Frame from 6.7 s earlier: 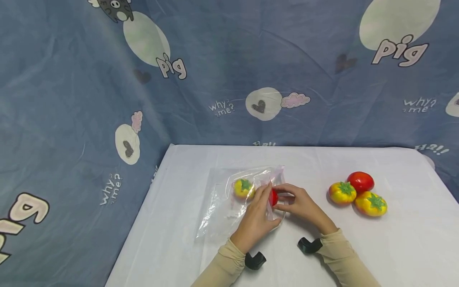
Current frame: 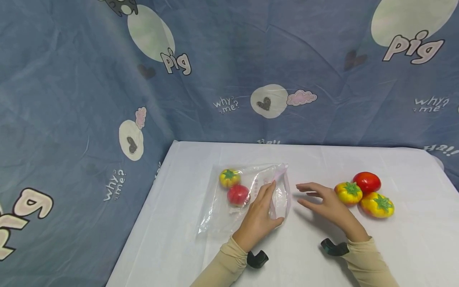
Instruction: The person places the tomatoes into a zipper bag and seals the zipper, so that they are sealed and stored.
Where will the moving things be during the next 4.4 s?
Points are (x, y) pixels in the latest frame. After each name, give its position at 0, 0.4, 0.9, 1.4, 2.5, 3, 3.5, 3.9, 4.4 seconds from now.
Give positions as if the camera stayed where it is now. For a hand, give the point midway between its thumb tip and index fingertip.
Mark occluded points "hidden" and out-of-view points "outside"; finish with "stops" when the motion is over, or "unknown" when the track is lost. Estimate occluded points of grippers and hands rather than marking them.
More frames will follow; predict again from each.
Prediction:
red and yellow tomato: (348, 193) (348, 193) (348, 193) (348, 193) (348, 194) (346, 196) (339, 197) (340, 197) (335, 198)
right hand: (290, 193) (305, 192) (321, 192) (331, 192) (336, 196) (331, 197) (326, 195) (326, 196) (322, 196)

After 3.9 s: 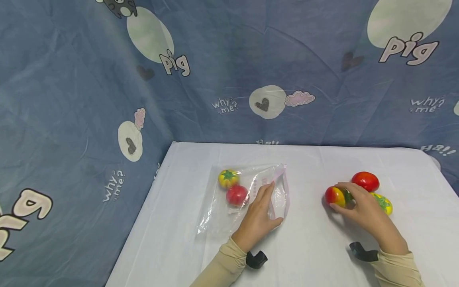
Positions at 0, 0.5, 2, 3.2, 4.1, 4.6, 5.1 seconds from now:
red and yellow tomato: (338, 197) (333, 197) (328, 196) (309, 199) (301, 199) (293, 197) (285, 196)
right hand: (324, 196) (320, 196) (317, 196) (301, 200) (294, 198) (285, 197) (276, 196)

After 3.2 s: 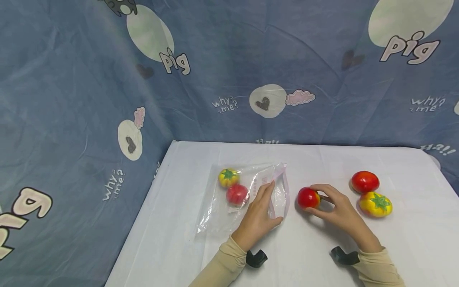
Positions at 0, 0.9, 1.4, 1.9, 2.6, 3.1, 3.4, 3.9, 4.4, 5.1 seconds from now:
red and yellow tomato: (309, 199) (301, 198) (293, 196) (285, 195) (281, 197) (280, 197) (278, 198) (276, 196) (276, 195) (272, 194)
right hand: (301, 199) (294, 198) (285, 196) (276, 195) (273, 196) (274, 198) (273, 198) (271, 197) (272, 196) (267, 195)

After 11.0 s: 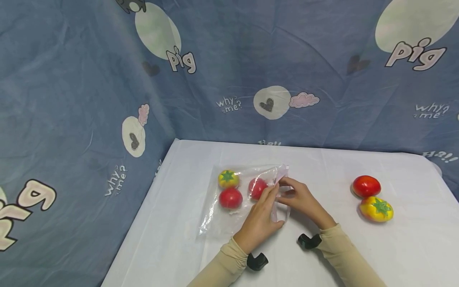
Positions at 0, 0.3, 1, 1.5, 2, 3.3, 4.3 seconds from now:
right hand: (268, 190) (278, 189) (303, 195) (326, 191) (345, 191) (366, 203) (356, 203)

